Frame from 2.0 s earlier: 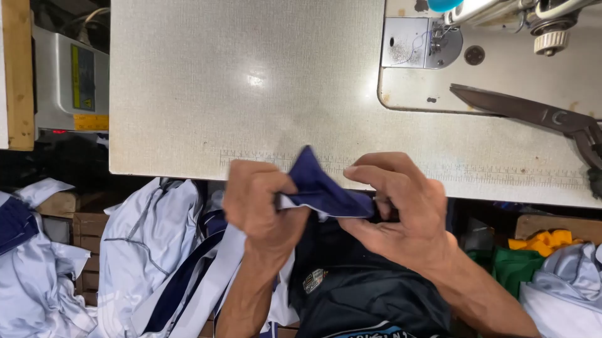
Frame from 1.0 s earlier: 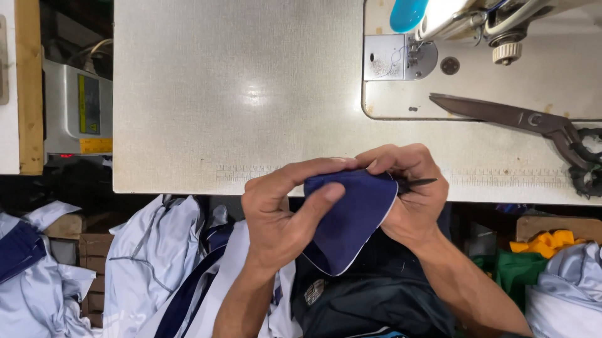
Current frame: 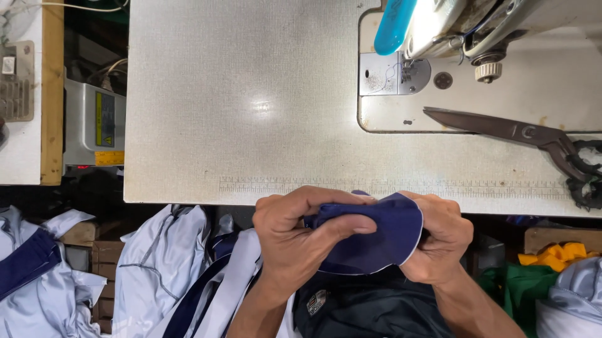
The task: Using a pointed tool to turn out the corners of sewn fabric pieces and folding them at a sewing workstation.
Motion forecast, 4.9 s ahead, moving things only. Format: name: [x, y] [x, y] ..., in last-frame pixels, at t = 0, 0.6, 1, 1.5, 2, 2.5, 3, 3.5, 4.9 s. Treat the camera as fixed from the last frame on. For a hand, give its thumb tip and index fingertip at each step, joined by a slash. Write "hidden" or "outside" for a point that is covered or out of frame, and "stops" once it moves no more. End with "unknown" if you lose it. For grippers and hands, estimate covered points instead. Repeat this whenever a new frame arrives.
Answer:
left hand: [374, 218]/[361, 202] [346, 198]/[349, 177] [338, 196]/[346, 170] [347, 192]/[343, 175] [343, 190]/[345, 175] [351, 194]/[349, 179] [339, 190]/[345, 183] [342, 189]/[342, 175] [353, 197]/[343, 179]
right hand: [382, 223]/[383, 213] [387, 205]/[394, 222] [391, 210]/[395, 206] [385, 209]/[390, 213] [384, 211]/[395, 222] [387, 213]/[395, 218] [383, 214]/[387, 209] [376, 212]/[383, 215] [376, 222]/[385, 229]

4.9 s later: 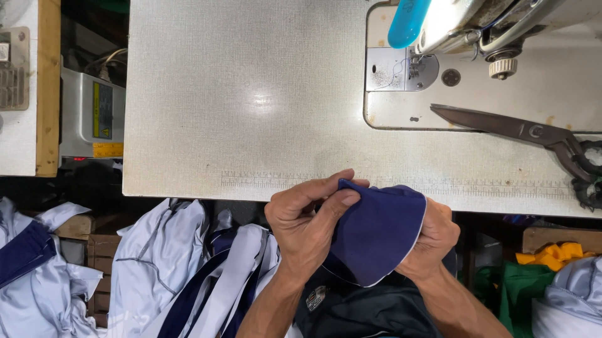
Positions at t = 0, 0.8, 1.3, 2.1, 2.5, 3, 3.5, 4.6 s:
navy and white fabric collar: [374, 233] [348, 222] [368, 223] [334, 236] [326, 248] [360, 222] [357, 208] [351, 205]
black pointed tool: hidden [470, 180] [430, 200] [413, 193] [406, 190] [400, 173] [388, 158] hidden
left hand: [362, 193]/[352, 175] [329, 187]/[324, 176] [341, 185]/[344, 169] [249, 314]/[237, 329] [266, 286]/[331, 197] [361, 254]/[374, 140] [367, 243]/[368, 144] [323, 192]/[332, 186]
right hand: [381, 219]/[391, 226] [450, 194]/[438, 183] [384, 195]/[392, 201] [463, 233]/[471, 176] [375, 211]/[378, 214] [377, 198]/[378, 202] [364, 180]/[366, 181] [528, 264]/[554, 257]

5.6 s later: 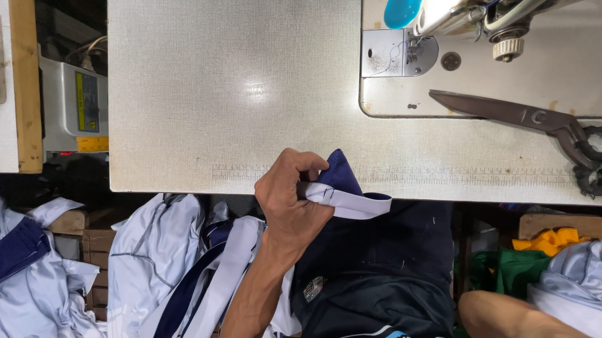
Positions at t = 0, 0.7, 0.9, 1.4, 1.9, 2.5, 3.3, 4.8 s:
navy and white fabric collar: [342, 191] [340, 188] [338, 188] [342, 185] [348, 183] [318, 211] [369, 231] [372, 225]
black pointed tool: hidden hidden hidden [392, 187] [427, 176] [419, 163] hidden hidden
left hand: [337, 162]/[324, 170] [333, 157]/[317, 168] [332, 157]/[316, 168] [329, 173]/[325, 172] [327, 247]/[333, 255] [302, 176]/[296, 161] [373, 204]/[354, 186] [347, 187]/[341, 170]
right hand: [510, 311]/[527, 327] [544, 231]/[555, 256] [551, 212]/[557, 238] [337, 207]/[344, 180] [402, 158]/[410, 162] [389, 170]/[405, 151] [377, 204]/[383, 207] [380, 201]/[405, 223]

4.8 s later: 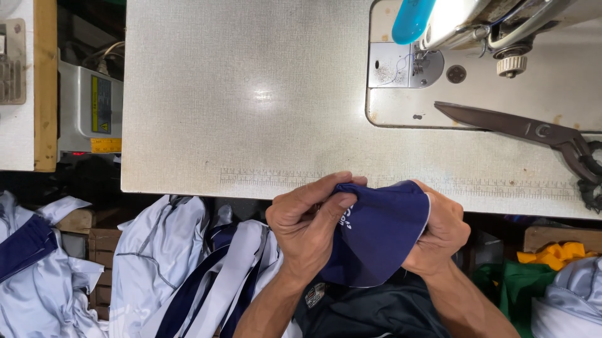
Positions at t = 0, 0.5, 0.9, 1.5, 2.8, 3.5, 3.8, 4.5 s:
navy and white fabric collar: [376, 233] [374, 236] [376, 234] [373, 231] [363, 241] [209, 111] [219, 46] [165, 105]
navy and white fabric collar: hidden hidden hidden hidden hidden hidden [235, 267] [221, 261]
black pointed tool: hidden hidden hidden hidden [438, 214] [416, 163] stops
left hand: [353, 195]/[347, 179] [345, 197]/[344, 181] [355, 197]/[351, 181] [352, 194]/[347, 182] [326, 219]/[339, 217] outside [238, 25]/outside [243, 253]/[222, 243]
right hand: [385, 210]/[409, 233] [380, 217]/[406, 233] [379, 216]/[397, 221] [372, 215]/[382, 209] [377, 221]/[381, 213] [379, 159]/[385, 147] [384, 164]/[387, 155] [380, 159]/[382, 153]

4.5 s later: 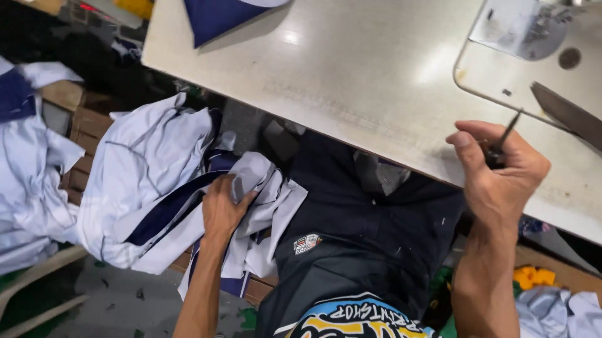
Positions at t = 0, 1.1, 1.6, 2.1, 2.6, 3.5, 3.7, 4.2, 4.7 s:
navy and white fabric collar: [230, 192] [250, 201] [254, 186] [207, 181] [344, 176] [385, 190] [390, 191] [379, 174] [358, 151]
black pointed tool: [499, 146] [496, 149] [495, 147] [496, 147] [415, 179] [445, 140] [446, 134] [440, 125] [450, 184]
left hand: [255, 191]/[235, 176] [245, 202]/[247, 204] [259, 191]/[241, 176] [180, 181]/[182, 177] [300, 259]/[304, 256] [390, 217]/[401, 152] [412, 223]/[419, 124] [406, 218]/[409, 120] [333, 139]/[332, 86]
right hand: [460, 127]/[462, 122] [454, 134]/[455, 131] [453, 133]/[454, 131] [453, 133]/[454, 130] [389, 204]/[367, 169] [411, 152]/[418, 153] [412, 145]/[419, 146] [407, 134]/[414, 135] [410, 171]/[424, 172]

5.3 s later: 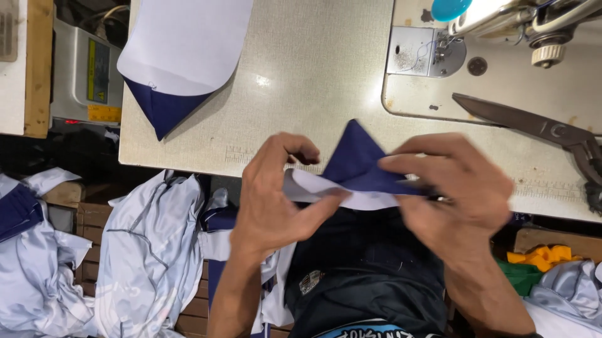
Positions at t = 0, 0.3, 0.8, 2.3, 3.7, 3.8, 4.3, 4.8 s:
navy and white fabric collar: [356, 174] [378, 162] [379, 200] [382, 208] [380, 208] [380, 208] [379, 208] [384, 209]
black pointed tool: [435, 192] [495, 166] [430, 138] hidden hidden hidden hidden hidden
left hand: [346, 178]/[316, 163] [286, 205]/[274, 223] [354, 202]/[332, 132] [351, 185]/[342, 163] [352, 176]/[350, 157] [353, 176]/[353, 156] [354, 176]/[348, 155] [362, 181]/[355, 165]
right hand: [400, 178]/[387, 163] [449, 130]/[466, 145] [379, 150]/[385, 149] [390, 197]/[404, 206] [376, 195]/[392, 201] [367, 196]/[382, 185] [377, 197]/[388, 189] [372, 201]/[388, 182]

